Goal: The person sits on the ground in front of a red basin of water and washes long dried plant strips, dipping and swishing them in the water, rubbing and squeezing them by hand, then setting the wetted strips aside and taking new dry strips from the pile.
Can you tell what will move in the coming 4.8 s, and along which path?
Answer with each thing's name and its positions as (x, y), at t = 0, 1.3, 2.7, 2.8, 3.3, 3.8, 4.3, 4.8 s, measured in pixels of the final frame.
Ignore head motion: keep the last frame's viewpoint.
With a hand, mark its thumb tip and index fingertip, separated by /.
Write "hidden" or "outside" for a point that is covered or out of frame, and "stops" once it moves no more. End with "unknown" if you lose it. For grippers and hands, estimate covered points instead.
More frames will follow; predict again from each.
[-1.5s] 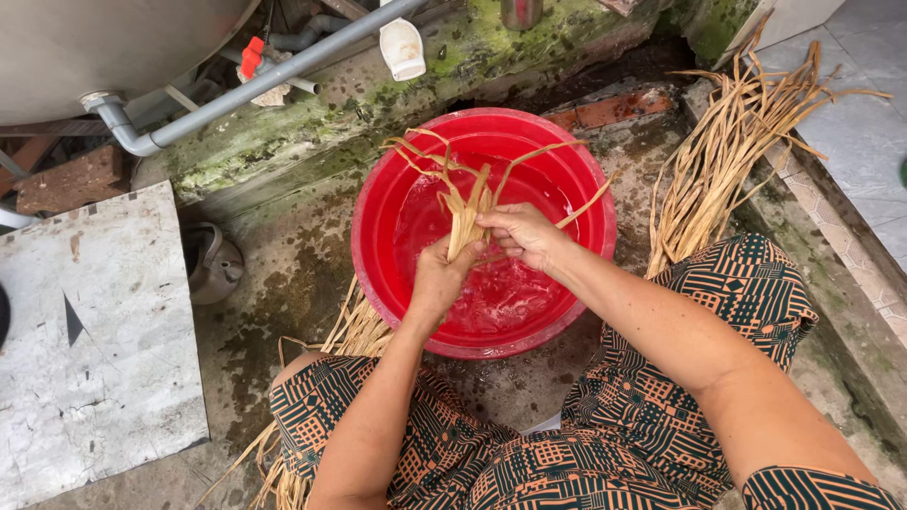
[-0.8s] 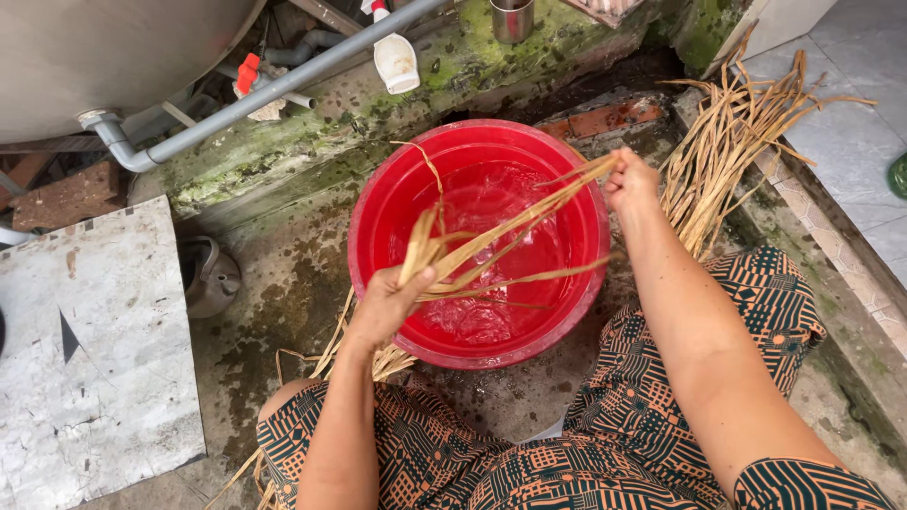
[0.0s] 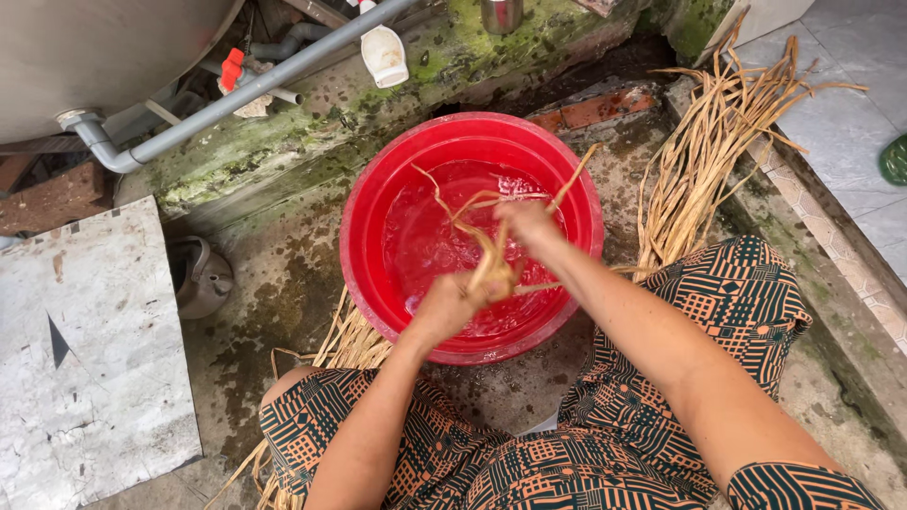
bunch of long tan plant strips: (493, 262) (489, 274) (479, 274) (447, 262) (446, 255) (497, 269) (372, 226) (513, 280)
left hand: (495, 284)/(498, 282) (497, 295)/(486, 302) (445, 291)/(453, 297) (399, 274)/(412, 280) (460, 273)/(463, 277) (471, 306)/(472, 308) (343, 249)/(357, 253) (500, 317)/(500, 305)
right hand: (500, 208)/(501, 218) (482, 223)/(474, 223) (561, 206)/(550, 202) (573, 193)/(562, 193) (462, 243)/(447, 261) (538, 209)/(539, 209) (499, 212)/(474, 244) (512, 217)/(505, 205)

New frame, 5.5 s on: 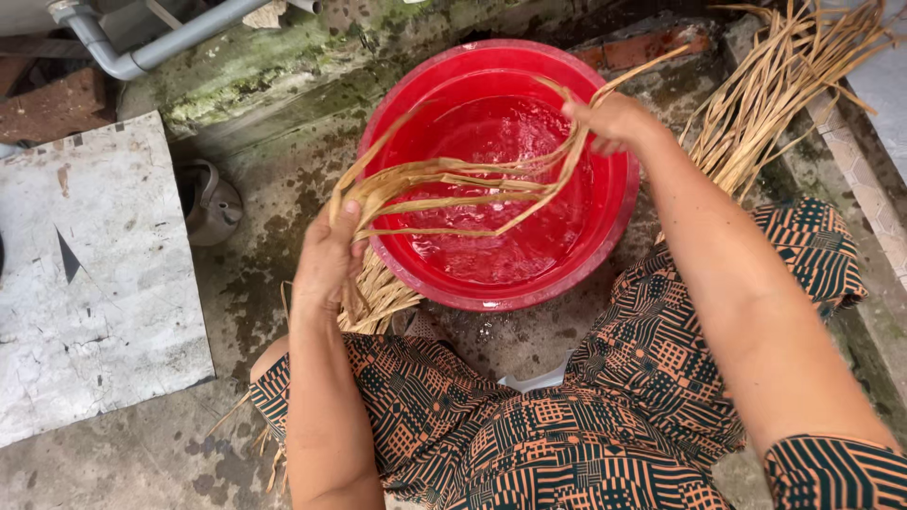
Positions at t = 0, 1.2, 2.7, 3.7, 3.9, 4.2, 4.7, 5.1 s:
bunch of long tan plant strips: (432, 177) (475, 151) (494, 171) (493, 164) (482, 160) (502, 168) stops
left hand: (363, 203)/(375, 200) (434, 148)/(422, 140) (516, 160)/(519, 148) (506, 162)/(506, 161) (500, 158)/(503, 154) (503, 157)/(518, 165) (491, 153)/(504, 153) (515, 169)/(530, 188)
right hand: (568, 108)/(588, 130) (497, 167)/(492, 157) (508, 127)/(502, 123) (559, 61)/(546, 92) (514, 119)/(507, 121) (524, 90)/(517, 108) (503, 128)/(503, 124) (507, 136)/(502, 139)

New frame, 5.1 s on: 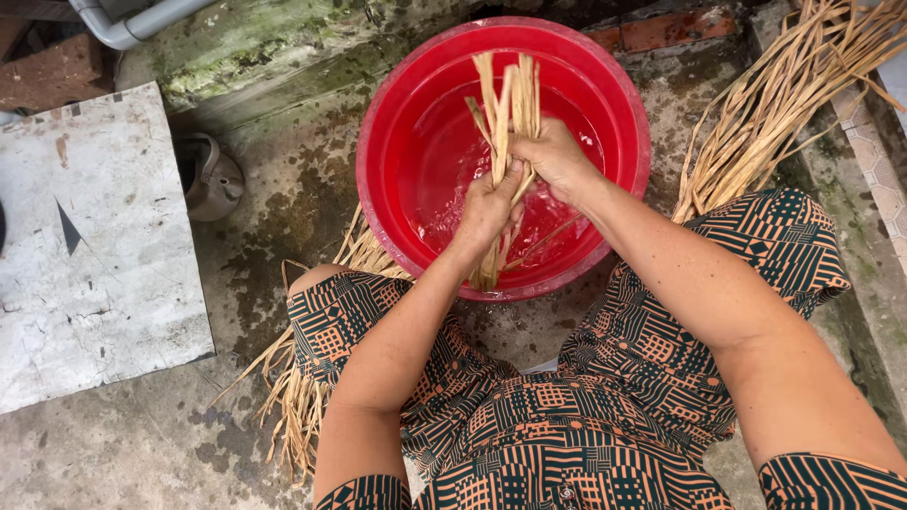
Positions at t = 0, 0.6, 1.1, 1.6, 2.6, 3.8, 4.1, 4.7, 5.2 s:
bunch of long tan plant strips: (507, 159) (485, 151) (526, 154) (531, 139) (522, 154) (529, 131) (515, 152) (516, 141) (484, 169)
left hand: (517, 164)/(532, 183) (507, 166)/(518, 171) (527, 171)/(546, 179) (534, 168)/(546, 188) (506, 153)/(528, 156) (508, 151)/(528, 152) (500, 143)/(527, 149) (512, 148)/(525, 189) (497, 182)/(492, 165)
right hand: (511, 129)/(506, 131) (521, 100)/(494, 123) (516, 100)/(502, 104) (522, 93)/(513, 97) (507, 107)/(507, 99) (544, 65)/(543, 65) (513, 96)/(502, 91) (503, 111)/(498, 87) (508, 163)/(471, 103)

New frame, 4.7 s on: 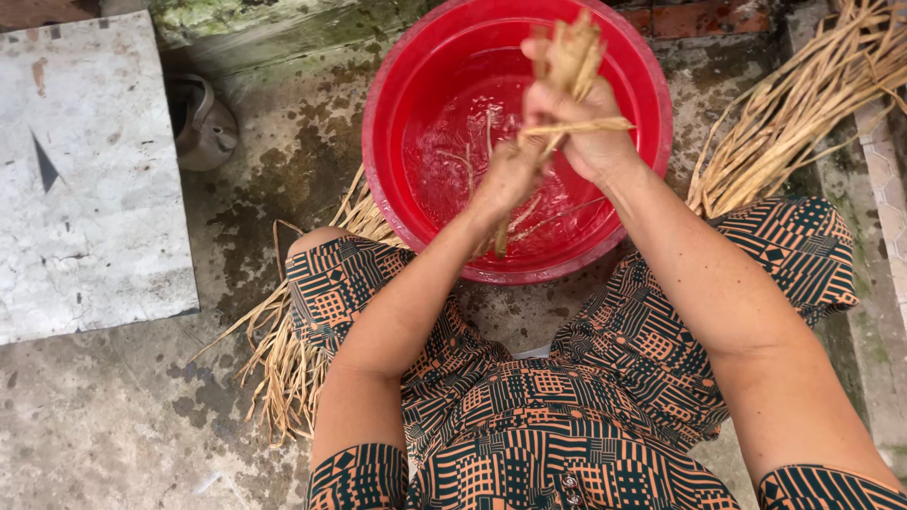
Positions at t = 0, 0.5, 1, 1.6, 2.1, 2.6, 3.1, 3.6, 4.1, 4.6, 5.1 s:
bunch of long tan plant strips: (550, 120) (510, 147) (499, 73) (483, 55) (521, 102) (480, 155) (536, 76) (517, 80) (526, 80) (499, 141) (699, 113)
left hand: (543, 128)/(550, 172) (523, 162)/(518, 144) (466, 95)/(455, 57) (497, 129)/(497, 115) (505, 158)/(498, 182) (461, 86)/(468, 79) (429, 89)/(411, 69) (488, 147)/(487, 128) (490, 148)/(477, 162) (503, 77)/(517, 83) (492, 58)/(499, 56)
right hand: (543, 86)/(539, 60) (539, 143)/(511, 74) (562, 100)/(568, 64) (529, 150)/(525, 152) (492, 190)/(493, 196) (523, 204)/(525, 193) (625, 143)/(627, 101) (472, 212)/(465, 202) (522, 193)/(521, 176) (521, 196)/(516, 155) (875, 175)/(860, 175)

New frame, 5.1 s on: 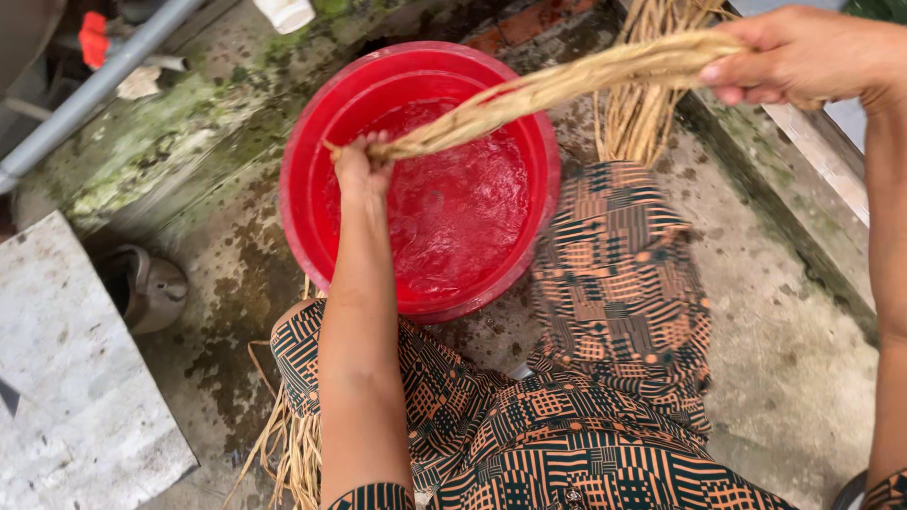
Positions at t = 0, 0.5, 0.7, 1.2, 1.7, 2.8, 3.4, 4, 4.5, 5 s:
bunch of long tan plant strips: (553, 88) (697, 68) (663, 84) (656, 57) hidden hidden hidden hidden hidden hidden
bunch of long tan plant strips: hidden hidden hidden hidden hidden (203, 286) (340, 192) (363, 181) (381, 185) (366, 203)
left hand: (360, 118)/(366, 113) (538, 39)/outside (416, 112)/(408, 90) (307, 328)/(274, 326) (332, 358)/(313, 356) (238, 289)/(222, 270) (326, 219)/(319, 184) (299, 198)/(276, 173) (358, 211)/(345, 181) (408, 204)/(399, 227)
right hand: (716, 77)/(706, 82) (672, 145)/(676, 138) (624, 162)/(625, 168) (623, 152)/(631, 144) (505, 70)/(494, 55) (397, 189)/(359, 119) (400, 188)/(407, 178) (452, 139)/(486, 115) (432, 217)/(433, 212) (403, 198)/(393, 183)

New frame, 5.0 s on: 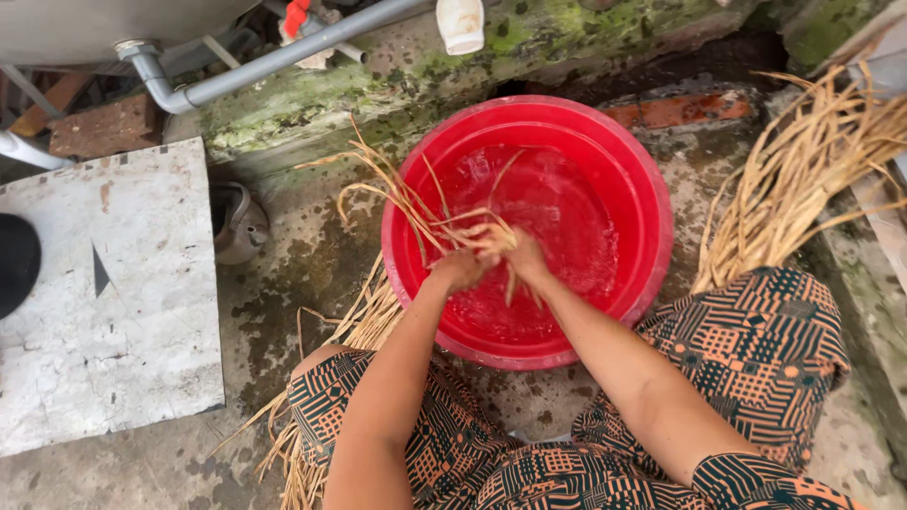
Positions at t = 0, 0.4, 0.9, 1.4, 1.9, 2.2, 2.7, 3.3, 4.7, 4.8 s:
bunch of long tan plant strips: (461, 235) (479, 198) (475, 207) (485, 205) (491, 206) (506, 230) (478, 232) (509, 229) stops
left hand: (501, 252)/(481, 268) (475, 218)/(520, 198) (469, 223)/(514, 198) (482, 220)/(522, 198) (501, 207)/(520, 224) (556, 255)/(556, 269) (471, 221)/(513, 211) (514, 225)/(533, 214) (496, 227)/(530, 220) (499, 226)/(530, 224)
right hand: (498, 243)/(493, 225) (496, 220)/(515, 178) (496, 223)/(513, 184) (506, 219)/(515, 185) (508, 228)/(507, 199) (531, 226)/(508, 233) (483, 255)/(484, 214) (518, 222)/(521, 191) (508, 234)/(505, 209) (506, 235)/(502, 207)

